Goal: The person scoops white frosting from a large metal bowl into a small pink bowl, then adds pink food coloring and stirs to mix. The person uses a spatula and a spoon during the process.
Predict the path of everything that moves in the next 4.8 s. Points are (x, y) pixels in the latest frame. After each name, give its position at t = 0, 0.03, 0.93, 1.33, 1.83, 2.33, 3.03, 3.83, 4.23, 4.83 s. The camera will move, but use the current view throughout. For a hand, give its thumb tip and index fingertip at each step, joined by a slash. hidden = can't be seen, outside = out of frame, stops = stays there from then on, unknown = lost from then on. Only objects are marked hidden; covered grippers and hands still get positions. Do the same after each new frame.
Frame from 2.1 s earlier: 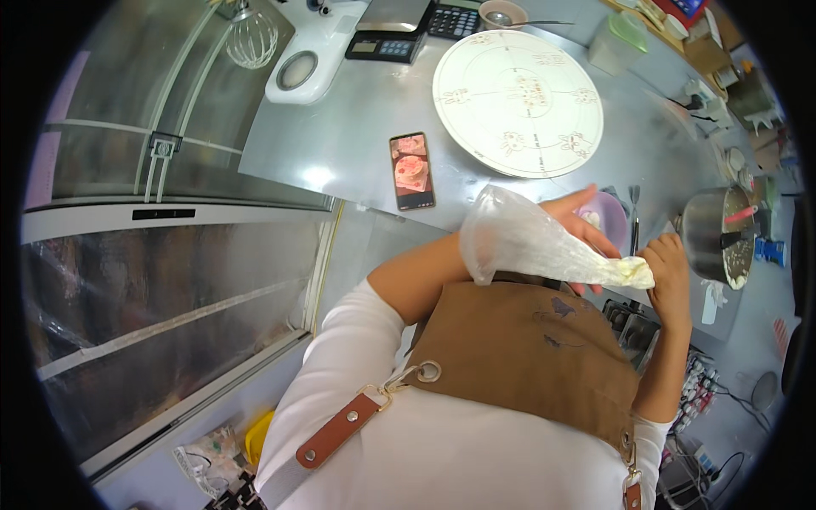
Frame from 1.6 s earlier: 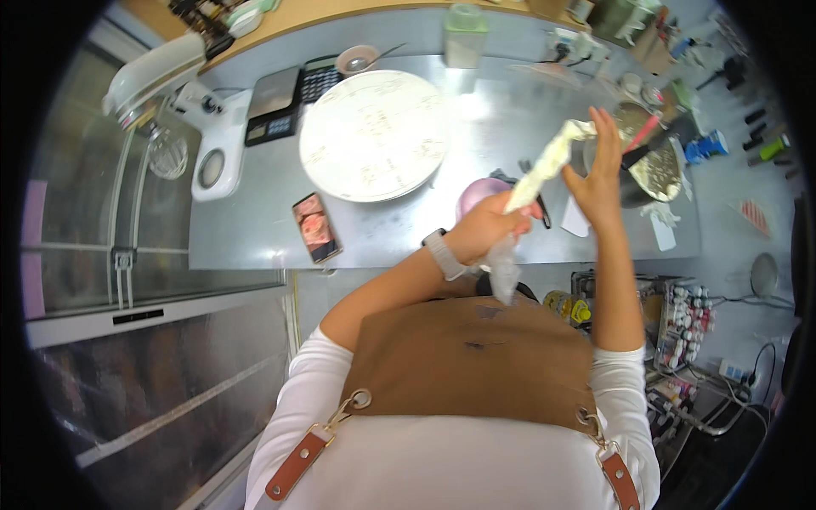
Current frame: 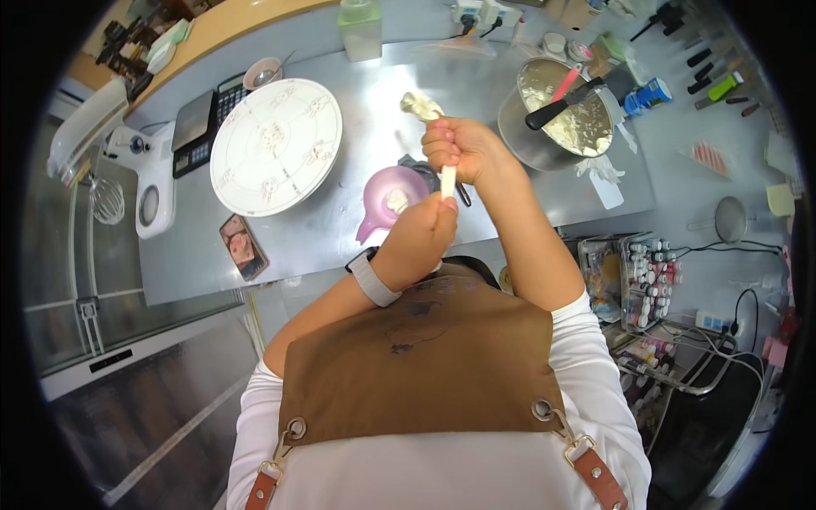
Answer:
clear plastic piping bag: (447, 176) (449, 180) (455, 238) (455, 241) (466, 242) (495, 237) (238, 219) (280, 185) (325, 246) (333, 231)
white plastic dough scraper: (607, 190) (607, 190) (607, 190) (607, 190) (607, 190) (607, 190) (607, 190) (607, 190) (607, 190) (570, 208)
small pink bowl with spout: (395, 198) (395, 198) (395, 198) (395, 198) (395, 198) (395, 198) (397, 195) (400, 165) stops
left hand: (453, 198)/(448, 223) (456, 204)/(448, 228) (477, 311)/(453, 311) (477, 322)/(454, 320) (482, 342)/(462, 329) (469, 353)/(473, 335) (233, 334)/(257, 339) (296, 296)/(309, 299) (319, 332)/(327, 332) (331, 267)/(347, 271)
right hand: (429, 119)/(440, 124) (429, 121)/(441, 124) (413, 179)/(424, 187) (403, 180)/(415, 181) (402, 180)/(415, 175) (413, 191)/(425, 192) (420, 214)/(424, 213) (524, 198)/(525, 199) (581, 212)/(594, 191) (582, 229)/(579, 212)

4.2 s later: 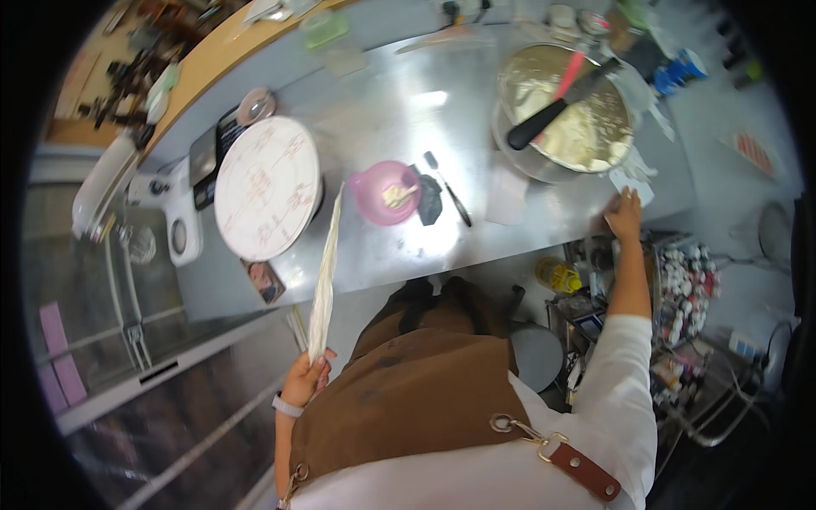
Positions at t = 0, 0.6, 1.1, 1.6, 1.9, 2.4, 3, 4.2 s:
clear plastic piping bag: (326, 278) (340, 255) (353, 253) (360, 249) (354, 246) (351, 320) (349, 300) (429, 257)
white plastic dough scraper: (634, 186) (595, 213) (364, 292) (336, 305) (330, 286) (326, 272) (344, 251) (360, 244)
left hand: (323, 357)/(332, 356) (339, 291)/(356, 293) (351, 280)/(365, 279) (372, 291)/(371, 282) (364, 298)/(371, 297) (350, 366)/(364, 374) (348, 322)/(355, 313) (386, 331)/(386, 328)
right hand: (611, 212)/(626, 187) (607, 238)/(604, 219) (405, 293)/(391, 285) (360, 303)/(351, 295) (352, 287)/(345, 278) (348, 274)/(341, 266) (364, 260)/(354, 244) (420, 180)/(419, 181)

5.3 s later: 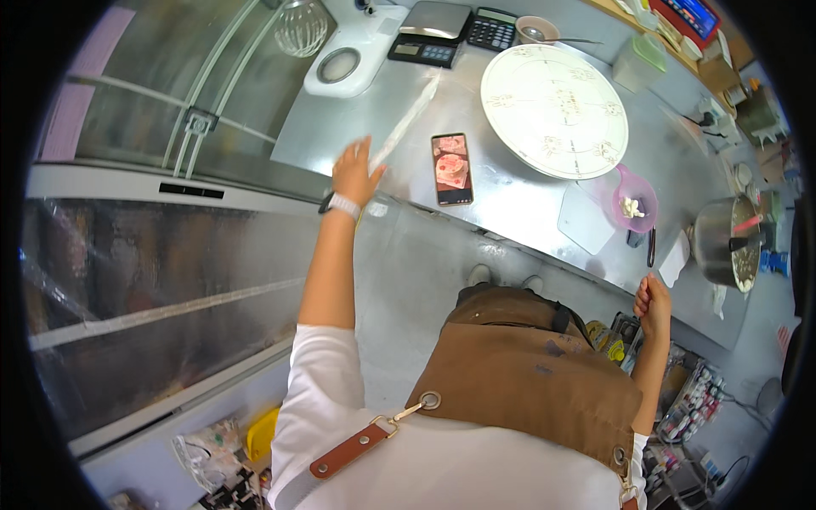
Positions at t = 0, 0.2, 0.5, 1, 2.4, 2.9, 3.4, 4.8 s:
gray-blue cloth: (635, 238) (635, 238) (635, 238) (635, 238) (650, 255) (665, 273) (679, 267) (702, 278)
left hand: (379, 167)/(368, 140) (395, 117)/(382, 95) (441, 205)/(444, 193) (480, 248)/(486, 243) (661, 249)/(656, 246) (679, 253)/(683, 256) (689, 254)/(677, 258) (693, 259)/(694, 248)
right hand: (653, 272)/(647, 288) (653, 283)/(646, 296) (639, 307)/(635, 314) (656, 268)/(651, 279) (655, 294)/(662, 297) (696, 280)/(674, 293) (703, 281)/(696, 281) (729, 283)/(733, 277)

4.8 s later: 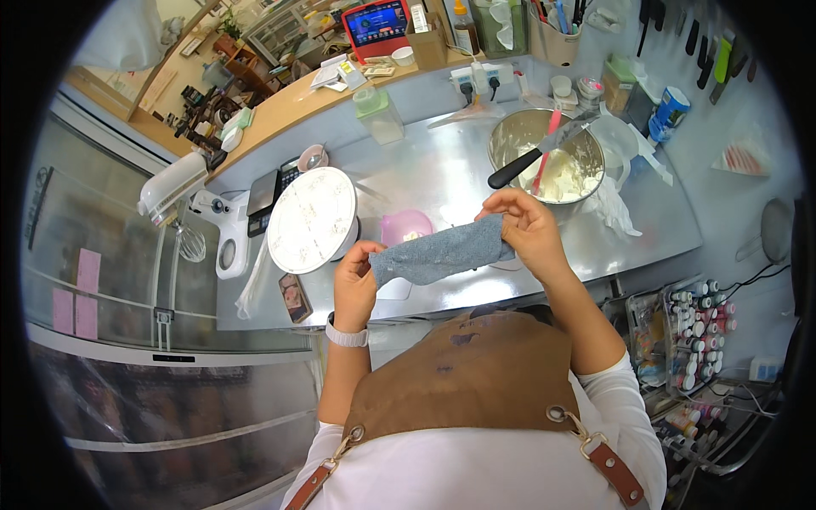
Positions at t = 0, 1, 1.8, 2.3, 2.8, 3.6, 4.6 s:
gray-blue cloth: (440, 252) (433, 258) (571, 271) (584, 249) stops
long black-handled palette knife: (542, 149) (542, 149) (542, 149) (542, 149) (542, 149) (590, 152) (650, 204)
left hand: (386, 254)/(386, 244) (424, 269)/(430, 251) (440, 303)/(448, 290) (423, 320)/(435, 312) (476, 188)/(485, 208) (532, 244)/(527, 255) (395, 272)/(395, 276)
right hand: (493, 221)/(488, 213) (453, 265)/(452, 274) (581, 265)/(578, 262) (609, 222)/(604, 240) (610, 180)/(598, 189) (581, 172)/(578, 146) (653, 253)/(654, 239)

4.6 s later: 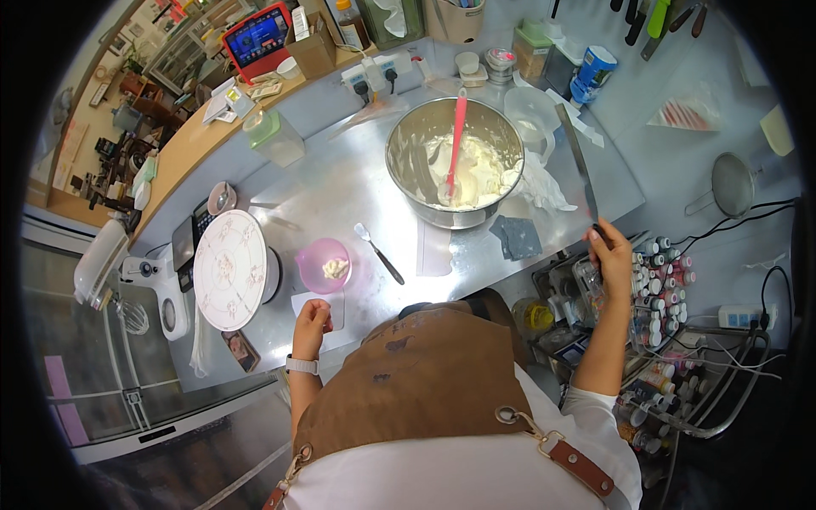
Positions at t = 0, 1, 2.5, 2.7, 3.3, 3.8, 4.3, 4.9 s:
gray-blue cloth: (516, 236) (516, 236) (320, 286) (317, 285) (132, 283) (254, 336) (250, 335) (244, 332)
long black-handled palette knife: (583, 178) (573, 229) (280, 247) (263, 258) (267, 269) (340, 227) (408, 236) (409, 232)
left hand: (324, 305)/(326, 309) (312, 319)/(314, 317) (275, 308)/(288, 277) (291, 297)/(287, 276) (148, 272)/(148, 270) (278, 343)/(274, 327) (274, 332)/(272, 330) (271, 346)/(266, 342)
right hand: (593, 232)/(592, 215) (548, 241)/(558, 240) (320, 298)/(312, 290) (315, 308)/(309, 301) (309, 310)/(307, 300) (356, 269)/(353, 264) (428, 279)/(435, 264) (426, 265)/(432, 248)

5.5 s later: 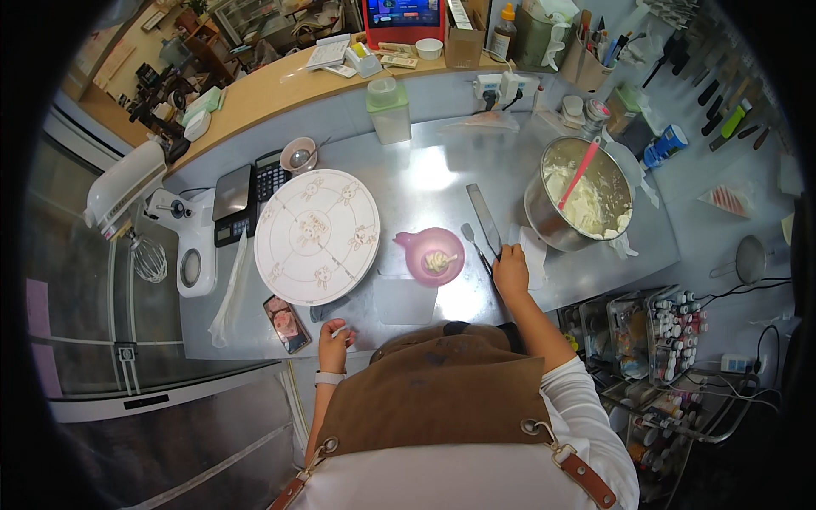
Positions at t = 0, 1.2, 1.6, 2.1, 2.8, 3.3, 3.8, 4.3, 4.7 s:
gray-blue cloth: (326, 310) (326, 310) (326, 310) (326, 310) (326, 310) (326, 310) (339, 323) (432, 297) (476, 187)
long black-handled palette knife: (488, 227) (520, 221) stops
left hand: (345, 330)/(340, 322) (352, 328)/(350, 323) (369, 320)/(368, 314) (364, 325)/(362, 321) (381, 332)/(384, 312) (333, 322)/(322, 304) (344, 331)/(336, 324) (431, 306)/(432, 291) (347, 301)/(359, 287)
right hand: (497, 261)/(504, 249) (491, 225)/(484, 208) (491, 231)/(466, 225) (488, 221)/(482, 212) (501, 276)/(507, 264) (503, 255)/(507, 254) (499, 260)/(500, 258) (442, 309)/(438, 286) (494, 209)/(497, 192)

